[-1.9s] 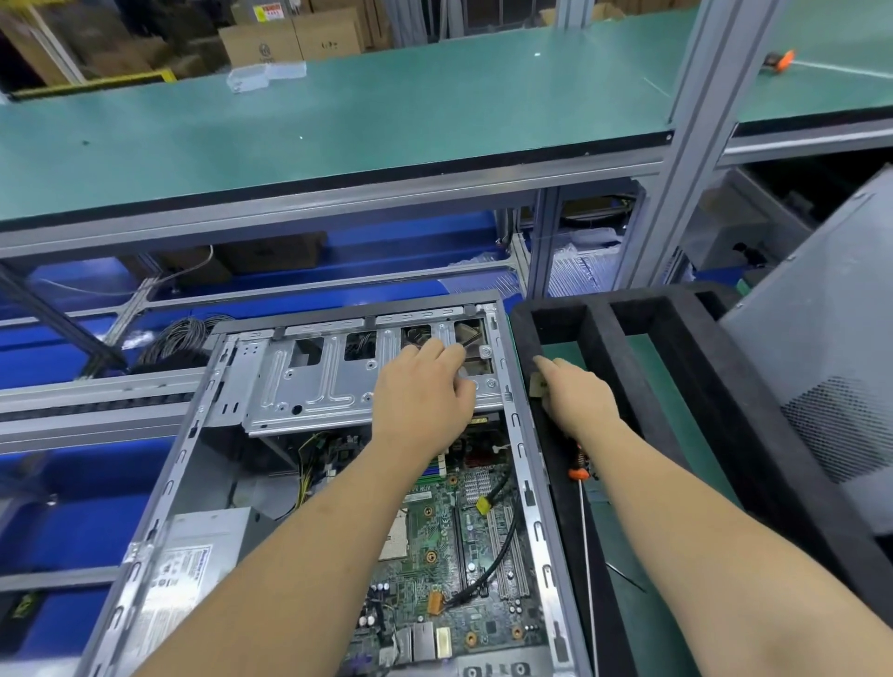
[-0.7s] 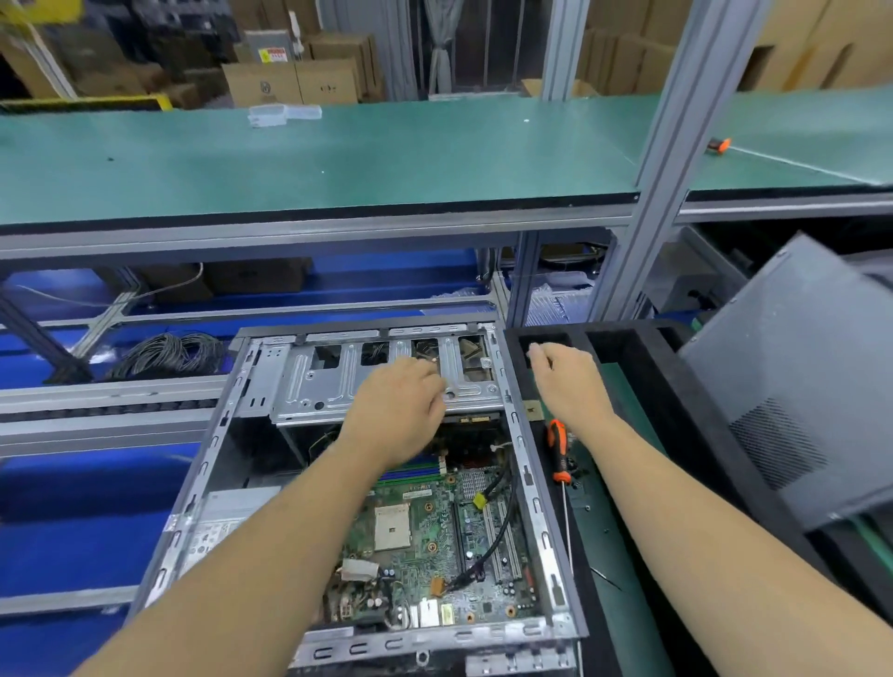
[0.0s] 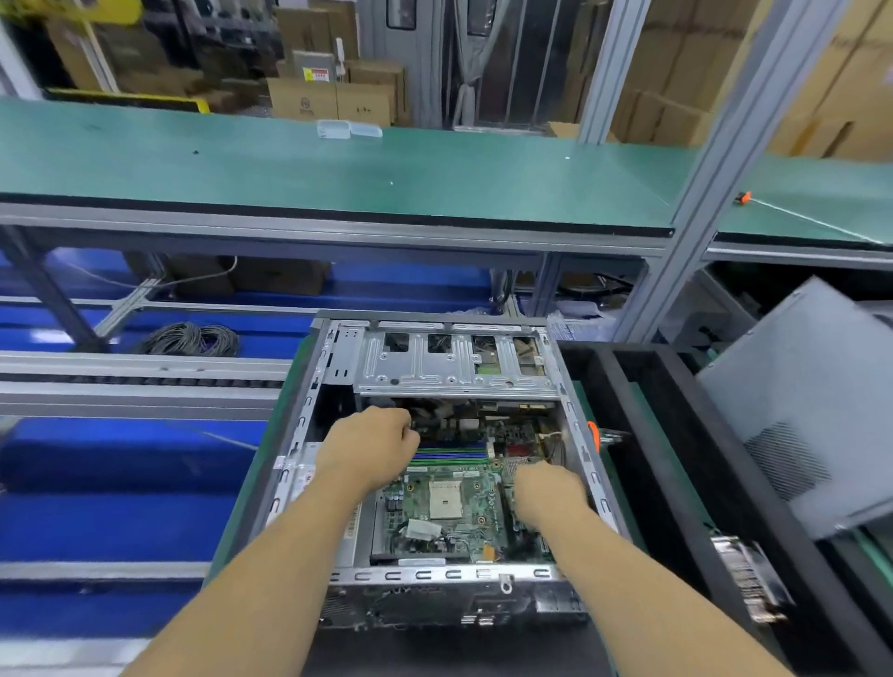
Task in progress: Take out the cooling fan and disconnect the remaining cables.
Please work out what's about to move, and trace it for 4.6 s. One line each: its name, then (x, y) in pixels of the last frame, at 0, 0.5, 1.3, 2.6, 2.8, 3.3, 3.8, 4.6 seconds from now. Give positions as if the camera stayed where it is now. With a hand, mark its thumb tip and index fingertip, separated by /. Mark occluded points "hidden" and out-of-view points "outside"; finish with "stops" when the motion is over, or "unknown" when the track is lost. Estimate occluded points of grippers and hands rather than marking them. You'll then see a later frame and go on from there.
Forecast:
black cable with orange connector: (519, 532) (545, 519) (534, 536) (544, 550) stops
right hand: (540, 500)/(533, 505) (542, 516)/(545, 522) (494, 549)/(474, 540) (474, 451)/(465, 435) (474, 464)/(450, 461) (484, 495)/(457, 488) (481, 503)/(460, 506) (476, 509)/(452, 507)

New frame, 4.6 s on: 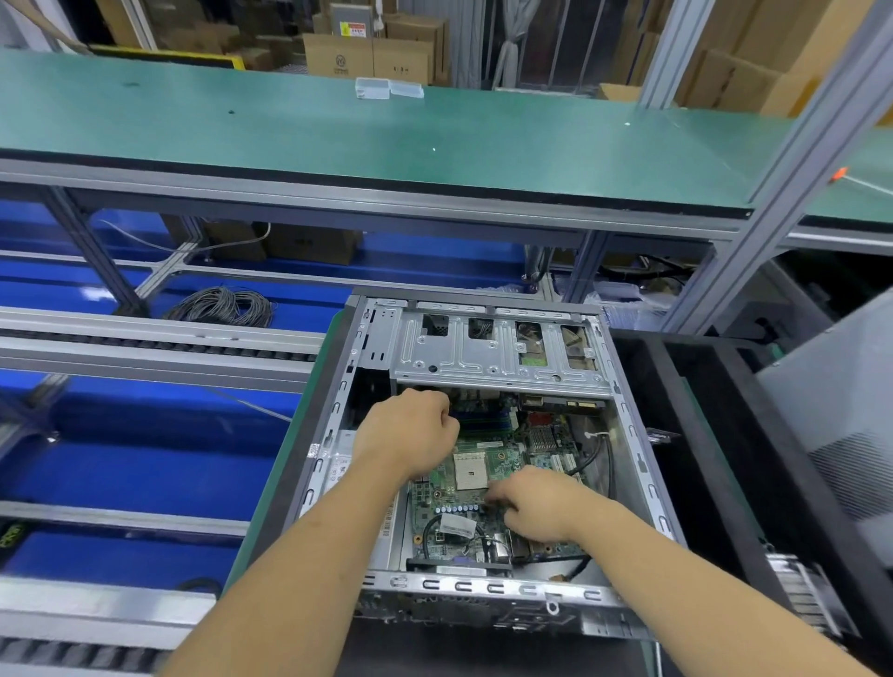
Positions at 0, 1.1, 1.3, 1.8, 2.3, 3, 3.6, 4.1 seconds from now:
green motherboard: (493, 482) (494, 480) (489, 488) (485, 490) (538, 497) (538, 497) (499, 477) (508, 468)
left hand: (440, 414)/(434, 431) (422, 394)/(429, 411) (422, 393)/(429, 408) (429, 398)/(429, 411) (534, 398)/(522, 415) (495, 408)/(484, 422) (467, 424)/(456, 436) (458, 461)/(448, 469)
right hand: (514, 507)/(487, 501) (482, 484)/(509, 495) (460, 443)/(448, 442) (456, 443)/(448, 449) (678, 441)/(674, 438) (652, 397)/(645, 401) (512, 562)/(508, 525) (518, 533)/(527, 527)

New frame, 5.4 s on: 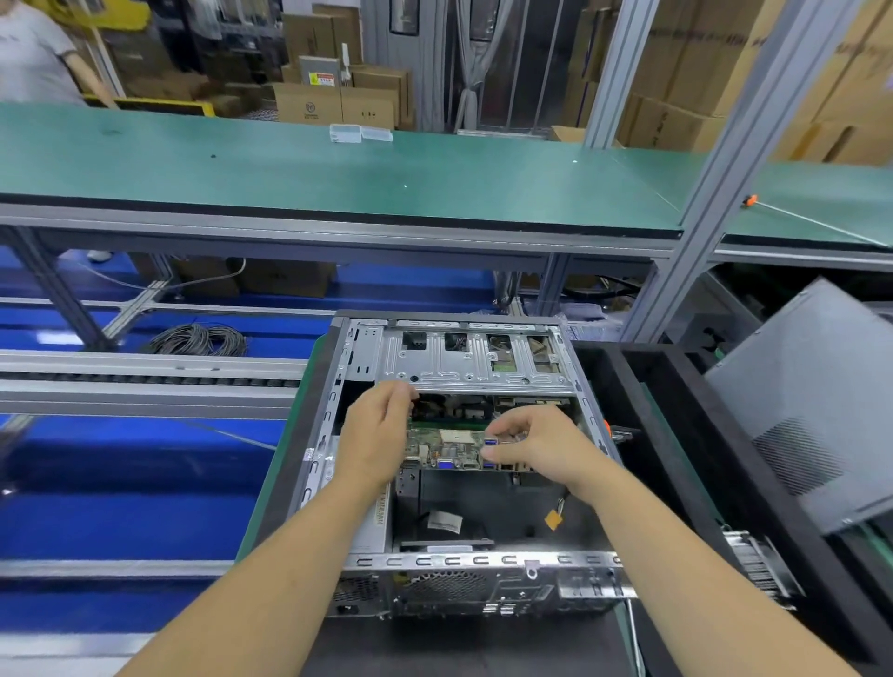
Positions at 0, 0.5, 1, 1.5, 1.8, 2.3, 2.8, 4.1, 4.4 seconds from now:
green motherboard: (467, 447) (464, 448) (469, 442) (504, 449) (517, 448) (517, 448) (519, 447) (466, 464) (478, 441)
black cable with orange connector: (565, 496) (565, 496) (565, 496) (565, 496) (573, 471) (575, 469) (575, 515) stops
left hand: (400, 389)/(417, 412) (387, 381)/(414, 408) (447, 419)/(442, 422) (486, 469)/(488, 421) (494, 472)/(501, 429) (508, 476)/(495, 434) (506, 474)/(495, 432) (411, 426)/(441, 392) (468, 336)/(495, 248)
right hand: (478, 451)/(485, 440) (480, 455)/(476, 431) (476, 448)/(480, 430) (507, 428)/(499, 420) (560, 419)/(534, 423) (545, 430)/(566, 445) (585, 465)/(543, 446) (409, 405)/(445, 422) (439, 345)/(442, 377)

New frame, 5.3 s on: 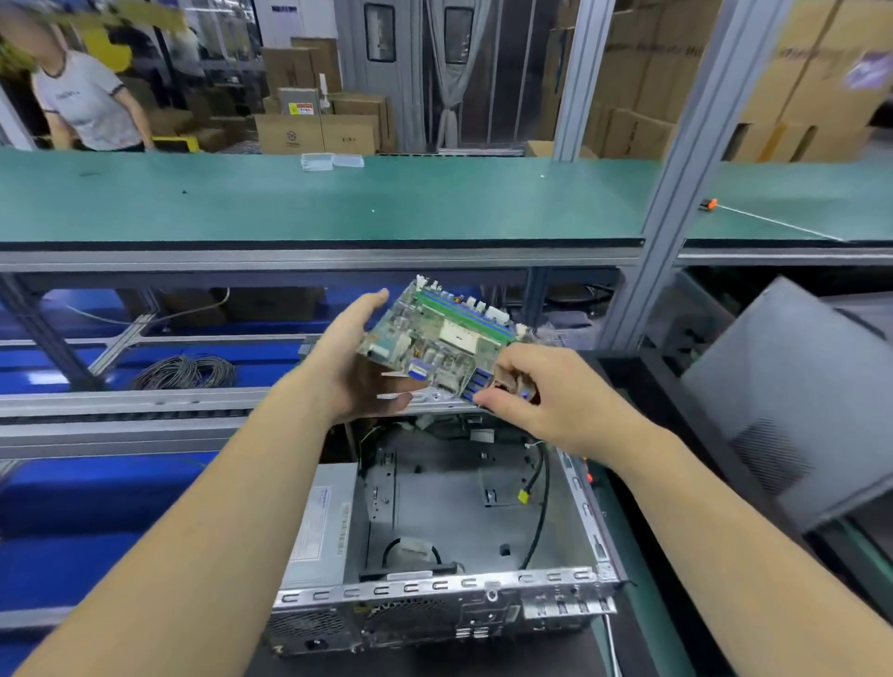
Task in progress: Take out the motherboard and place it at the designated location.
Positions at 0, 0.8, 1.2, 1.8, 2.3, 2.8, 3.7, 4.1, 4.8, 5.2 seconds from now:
green motherboard: (449, 342) (530, 386) (584, 360) (694, 312) (749, 340) (694, 395) (629, 382) (644, 419) stops
left hand: (400, 300)/(416, 341) (481, 380)/(482, 392) (515, 362)/(515, 374) (622, 325)/(576, 360) (637, 374)/(642, 385) (633, 396)/(644, 402) (616, 403)/(618, 413) (602, 333)/(588, 336) (373, 459)/(371, 472) (374, 461)/(369, 474)
right hand: (472, 396)/(513, 396) (605, 379)/(601, 405) (646, 333)/(648, 341) (734, 261)/(761, 284) (738, 295)/(765, 286) (699, 357)/(705, 350) (626, 385)/(643, 374) (610, 330)/(595, 325) (517, 546)/(525, 560) (446, 568)/(435, 591)

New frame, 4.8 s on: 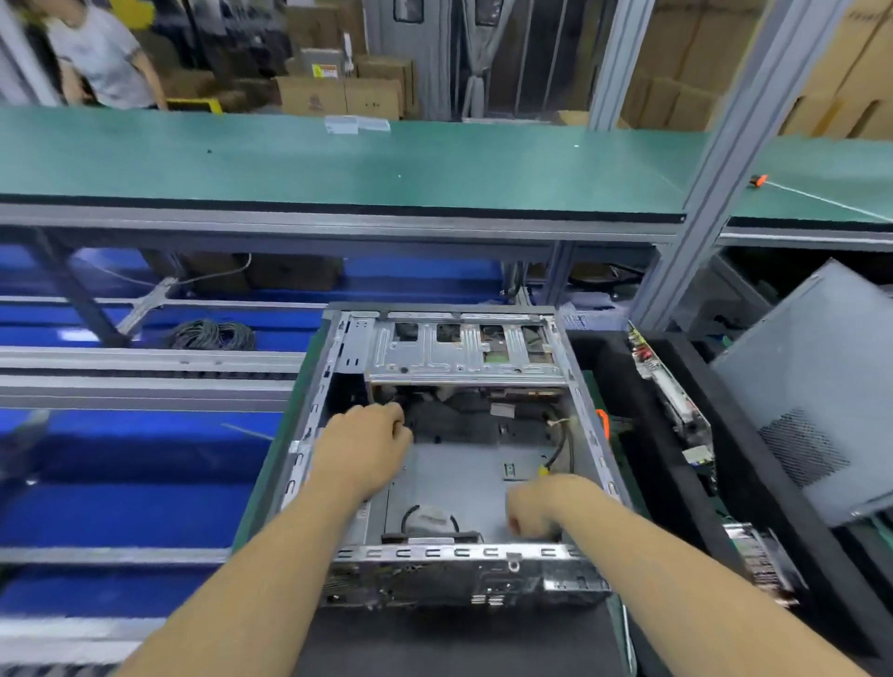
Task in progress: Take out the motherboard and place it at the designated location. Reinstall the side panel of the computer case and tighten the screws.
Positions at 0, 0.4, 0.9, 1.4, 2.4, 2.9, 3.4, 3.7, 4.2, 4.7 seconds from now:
long orange-handled screwdriver: (604, 426) (604, 426) (604, 426) (606, 456) (650, 640) outside outside outside outside outside
left hand: (396, 427)/(393, 439) (396, 428)/(391, 441) (390, 425)/(388, 437) (387, 428)/(382, 450) outside outside outside outside/(447, 637) (479, 670)/(472, 632) outside/(474, 654)
right hand: (535, 521)/(543, 534) (464, 537)/(452, 557) (619, 451)/(632, 461) (586, 453)/(606, 456) (579, 583)/(616, 598) outside outside outside/(499, 675) (504, 668)/(494, 656) (530, 671)/(509, 639)

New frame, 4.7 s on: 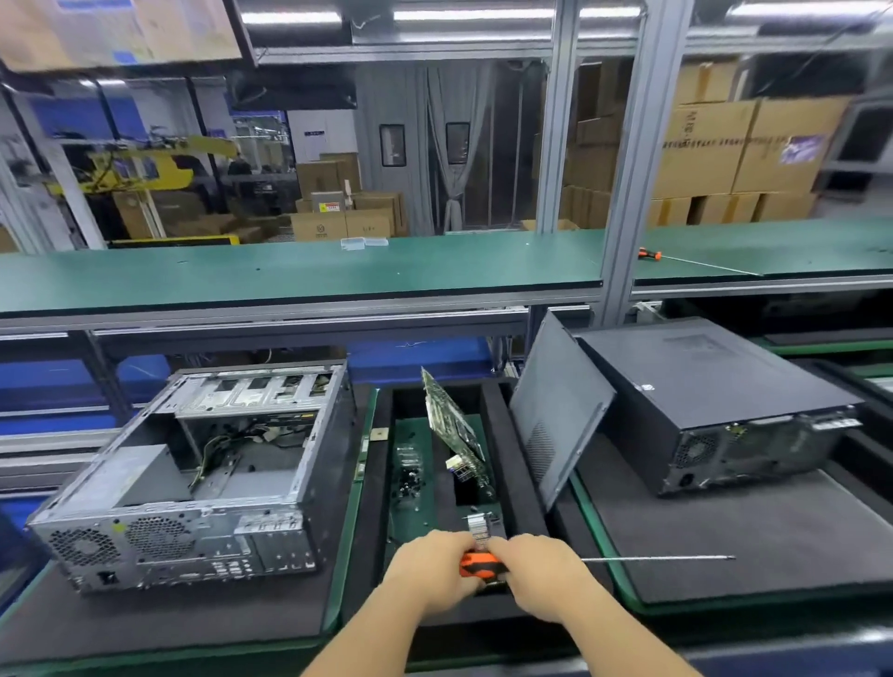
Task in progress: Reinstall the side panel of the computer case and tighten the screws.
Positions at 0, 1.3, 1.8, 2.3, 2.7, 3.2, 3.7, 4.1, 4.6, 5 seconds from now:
long orange-handled screwdriver: (551, 561) (590, 551) (578, 539) (559, 529) (554, 529) stops
blue electric screwdriver: outside outside outside outside outside outside outside outside outside (410, 566)
left hand: (474, 577)/(473, 561) (431, 561)/(440, 559) (431, 566)/(440, 568) (432, 569)/(442, 574) (435, 569)/(445, 573) (428, 573)/(437, 575) outside outside outside (431, 539)/(439, 542)
right hand: (513, 570)/(497, 554) (574, 572)/(549, 563) (566, 563)/(540, 553) (561, 556)/(538, 543) (570, 550)/(536, 527) (537, 543)/(519, 529) (374, 653)/(366, 647) (368, 671)/(365, 671) (371, 590)/(357, 593) (443, 533)/(439, 534)

